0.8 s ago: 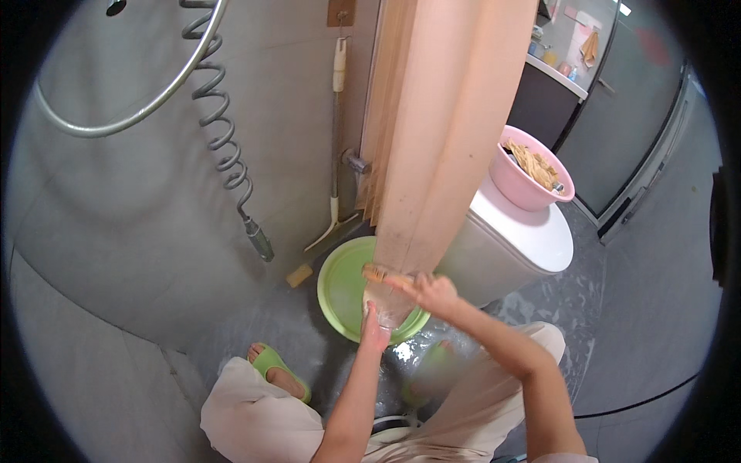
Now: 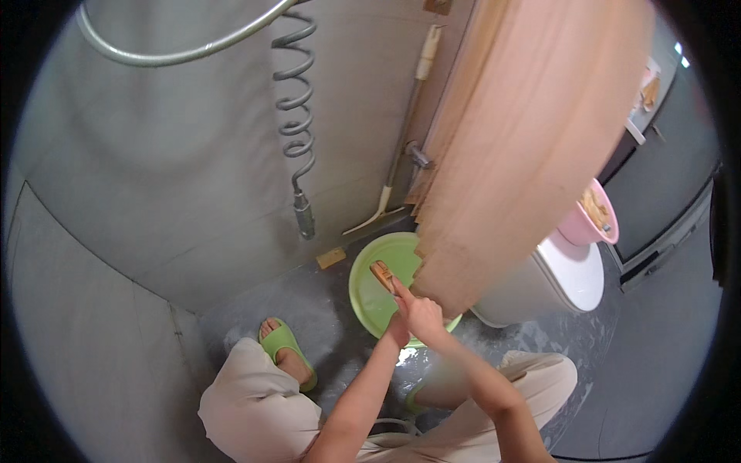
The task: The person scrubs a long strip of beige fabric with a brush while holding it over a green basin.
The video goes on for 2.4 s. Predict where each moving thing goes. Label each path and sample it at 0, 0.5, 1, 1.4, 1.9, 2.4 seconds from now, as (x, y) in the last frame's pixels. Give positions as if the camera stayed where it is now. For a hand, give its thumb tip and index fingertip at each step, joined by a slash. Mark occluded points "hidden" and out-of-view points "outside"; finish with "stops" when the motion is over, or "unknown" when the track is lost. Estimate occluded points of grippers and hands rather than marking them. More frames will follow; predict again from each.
wooden scrub brush: (383, 275) (348, 267) (343, 264) (326, 273) (449, 257) (570, 193)
beige shower curtain: (527, 145) (504, 164) (504, 164) (504, 164) (507, 100) (535, 108)
left hand: (409, 302)/(416, 300) (310, 268)/(313, 269) (316, 260)/(325, 263) (300, 266)/(310, 267) (450, 195)/(440, 179) (510, 284)/(522, 253)
right hand: (400, 301)/(398, 278) (338, 278)/(355, 265) (330, 288)/(347, 269) (324, 293)/(330, 281) (446, 302)/(451, 283) (546, 226)/(548, 223)

